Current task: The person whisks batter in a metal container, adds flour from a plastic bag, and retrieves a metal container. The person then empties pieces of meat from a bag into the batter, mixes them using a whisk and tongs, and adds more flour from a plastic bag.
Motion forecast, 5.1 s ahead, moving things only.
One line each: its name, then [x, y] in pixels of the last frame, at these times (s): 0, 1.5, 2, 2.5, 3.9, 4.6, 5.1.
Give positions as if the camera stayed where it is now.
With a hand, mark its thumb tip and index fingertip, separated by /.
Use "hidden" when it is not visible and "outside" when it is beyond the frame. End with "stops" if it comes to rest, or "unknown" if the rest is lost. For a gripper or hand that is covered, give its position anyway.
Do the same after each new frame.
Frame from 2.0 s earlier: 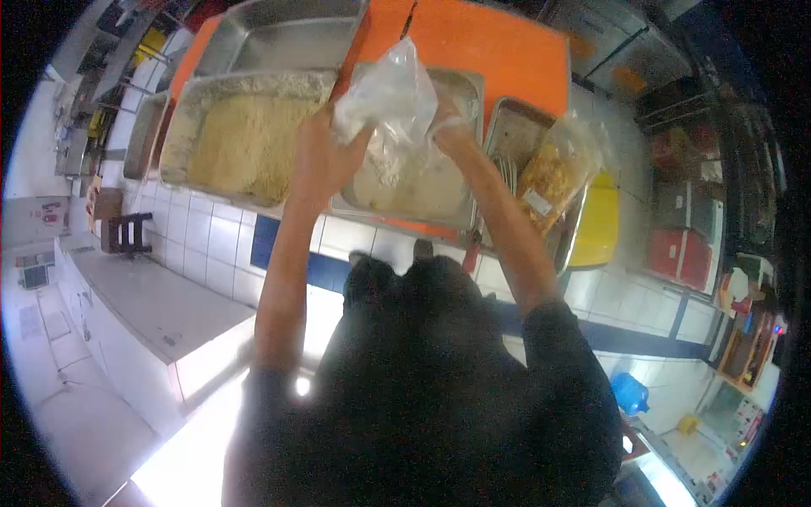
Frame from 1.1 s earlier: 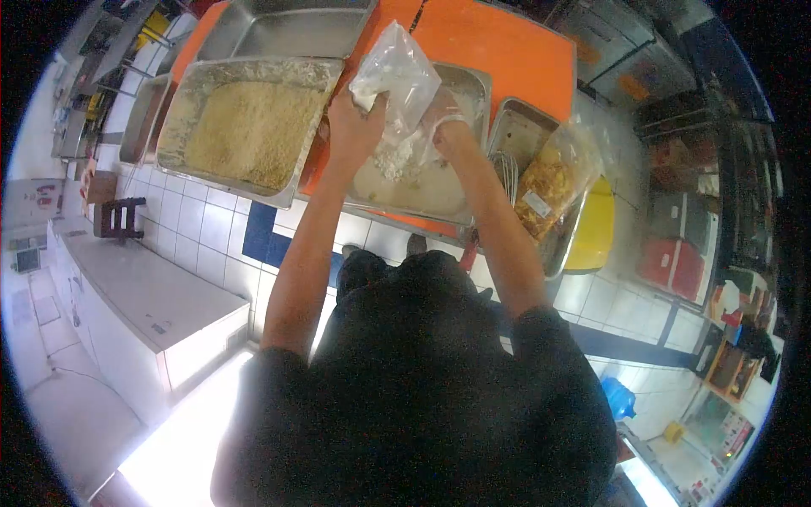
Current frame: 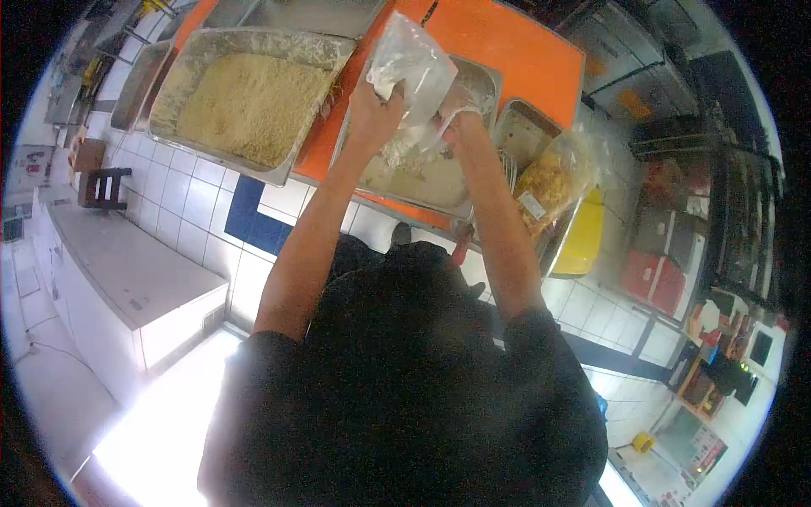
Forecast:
clear plastic flour bag: [411, 71] [393, 61] [382, 56] [354, 106] [276, 186] hidden hidden
metal wire whisk: [509, 171] [509, 171] [509, 171] [509, 171] [509, 171] [509, 171] [520, 184]
left hand: [405, 89]/[396, 72] [379, 88]/[352, 82] [352, 83]/[317, 80] [356, 178]/[360, 156] [285, 364]/[289, 363] [296, 273]/[299, 270] [430, 225]/[430, 225]
right hand: [424, 77]/[413, 75] [451, 66]/[447, 76] [463, 52]/[452, 77] [399, 23]/[399, 19] [290, 178]/[292, 172] [388, 259]/[407, 254] [501, 223]/[517, 227]

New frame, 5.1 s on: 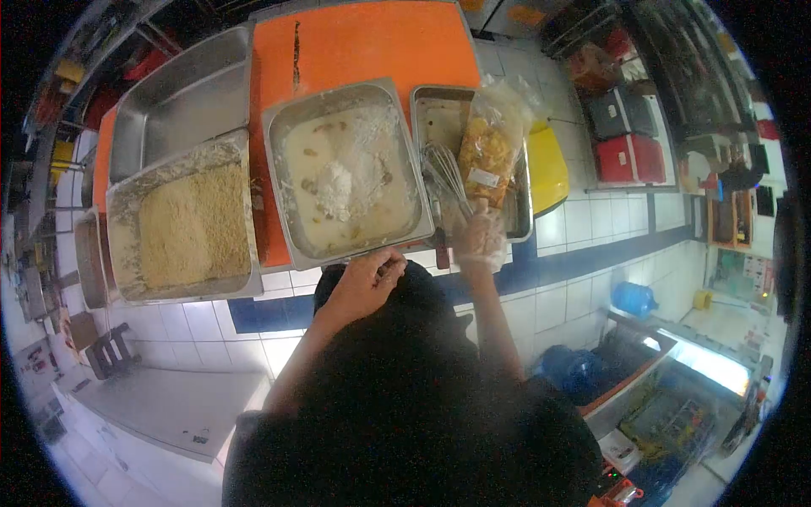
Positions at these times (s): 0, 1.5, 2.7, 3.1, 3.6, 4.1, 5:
metal wire whisk: [456, 190] [343, 145] [376, 205] [361, 143] [364, 214] [350, 147] [356, 150]
left hand: [399, 266]/[400, 263] [289, 179]/[291, 162] [317, 234]/[318, 219] [301, 170]/[308, 151] [305, 241]/[302, 231] [300, 177]/[298, 164] [302, 178]/[302, 167]
right hand: [462, 217]/[478, 211] [427, 213]/[431, 199] [425, 212]/[428, 198] [427, 214]/[429, 200] [429, 210]/[429, 196] [431, 211]/[432, 196] [431, 209]/[431, 204]

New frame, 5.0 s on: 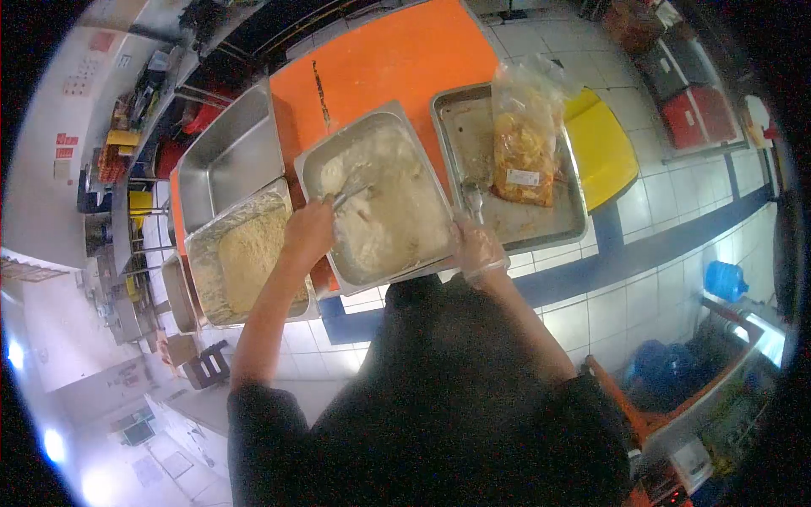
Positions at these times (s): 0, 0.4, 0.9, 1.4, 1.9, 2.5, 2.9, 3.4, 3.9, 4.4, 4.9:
metal wire whisk: [343, 198] [361, 262] [337, 197] [380, 239] [334, 233] [343, 194] [359, 252] [347, 194] [400, 238] [346, 211] [381, 208]
left hand: [328, 219]/[328, 209] [342, 280]/[343, 267] [323, 216]/[324, 208] [365, 262]/[361, 250] [317, 253]/[318, 241] [332, 218]/[330, 207] [342, 269]/[342, 260] [330, 215]/[329, 202] [380, 258]/[386, 239] [330, 237]/[324, 227] [361, 235]/[362, 214]

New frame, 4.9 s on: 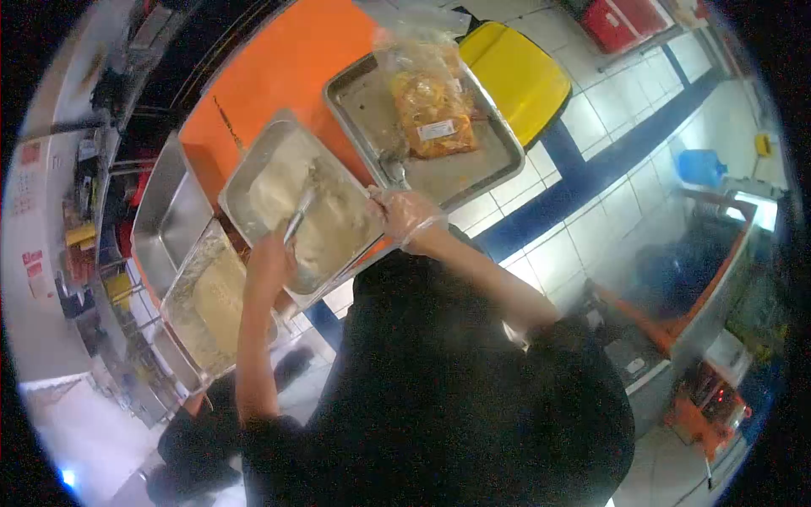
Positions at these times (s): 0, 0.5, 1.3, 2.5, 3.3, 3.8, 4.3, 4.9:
metal wire whisk: [300, 214] [304, 268] [303, 272] [278, 213] [277, 204] [299, 261] [256, 221] [280, 209]
left hand: [290, 247]/[285, 227] [290, 291]/[289, 276] [290, 300]/[289, 286] [279, 242]/[273, 235] [277, 232]/[271, 225] [287, 289]/[285, 279] [253, 248]/[249, 242] [274, 235]/[269, 224]

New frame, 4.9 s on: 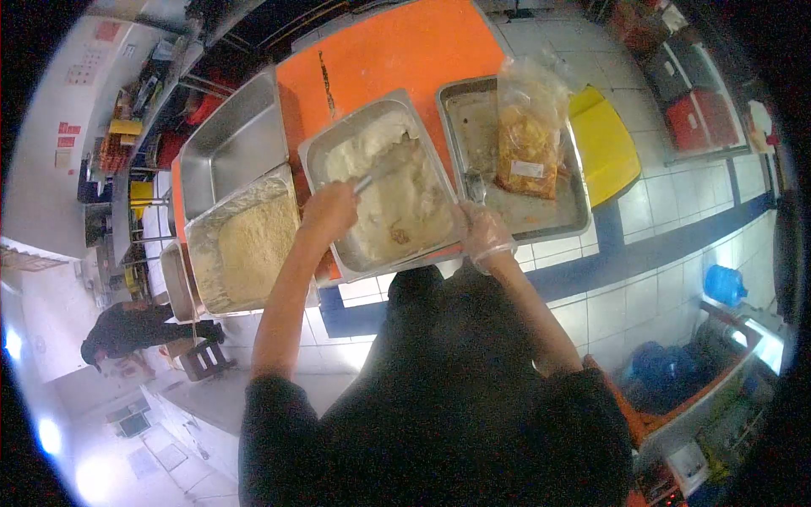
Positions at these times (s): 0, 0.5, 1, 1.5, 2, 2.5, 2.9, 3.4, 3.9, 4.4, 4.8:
metal wire whisk: [369, 180] [365, 250] [340, 176] [384, 223] [337, 223] [358, 179] [352, 230] [378, 235] [363, 212] [374, 234] [444, 201]
red-handled metal tongs: [475, 190] [475, 190] [475, 190] [475, 190] [475, 190] [475, 190] [475, 190] [475, 190] [481, 211] [503, 190] [513, 185]
left hand: [354, 202]/[351, 190] [350, 273]/[347, 262] [327, 198]/[327, 190] [366, 245]/[366, 235] [324, 249]/[324, 238] [342, 205]/[340, 197] [341, 250]/[343, 241] [357, 262]/[363, 253] [358, 254]/[358, 238] [369, 273]/[357, 256] [446, 263]/[432, 235]
right hand: [456, 211]/[460, 207] [459, 212]/[462, 205] [457, 211]/[460, 203] [458, 211]/[459, 204] [459, 213]/[462, 211] [458, 212]/[461, 207] [458, 212]/[461, 206] [481, 213]/[484, 206] [477, 235]/[491, 227] [505, 220]/[518, 217] [516, 212]/[533, 210]

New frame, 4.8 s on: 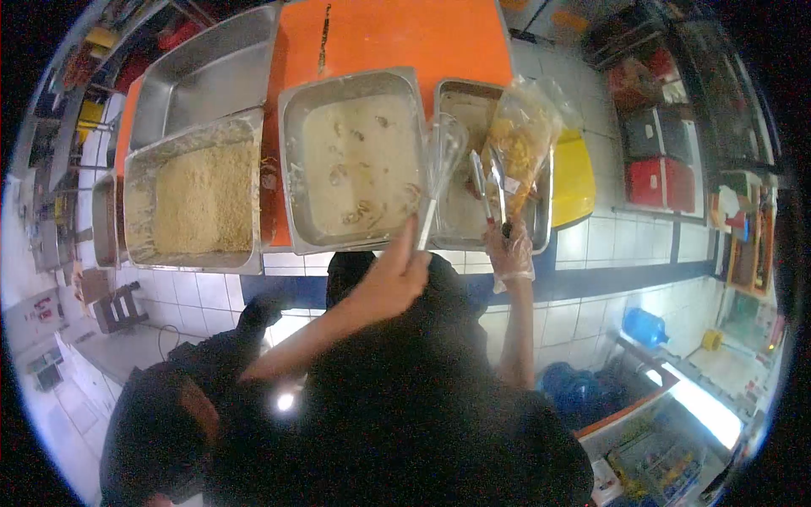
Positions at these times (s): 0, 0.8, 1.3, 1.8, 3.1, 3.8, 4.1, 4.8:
metal wire whisk: [435, 193] [457, 200] [445, 239] [409, 260] stops
red-handled metal tongs: [493, 194] [475, 170] [369, 149] [343, 159] [325, 190] [316, 169] [384, 170] [390, 203]
left hand: [422, 257]/[409, 224] [452, 269]/[445, 215] [436, 292]/[437, 270] [323, 285]/[336, 265] [235, 254]/[250, 252] [230, 247]/[245, 247] [222, 246]/[236, 245] [222, 245]/[238, 244]
right hand: [493, 222]/[507, 223] [481, 211]/[492, 200] [395, 177]/[403, 158] [358, 173]/[366, 164] [334, 208]/[348, 207] [319, 177]/[330, 179] [395, 188]/[401, 185] [410, 223]/[412, 213]

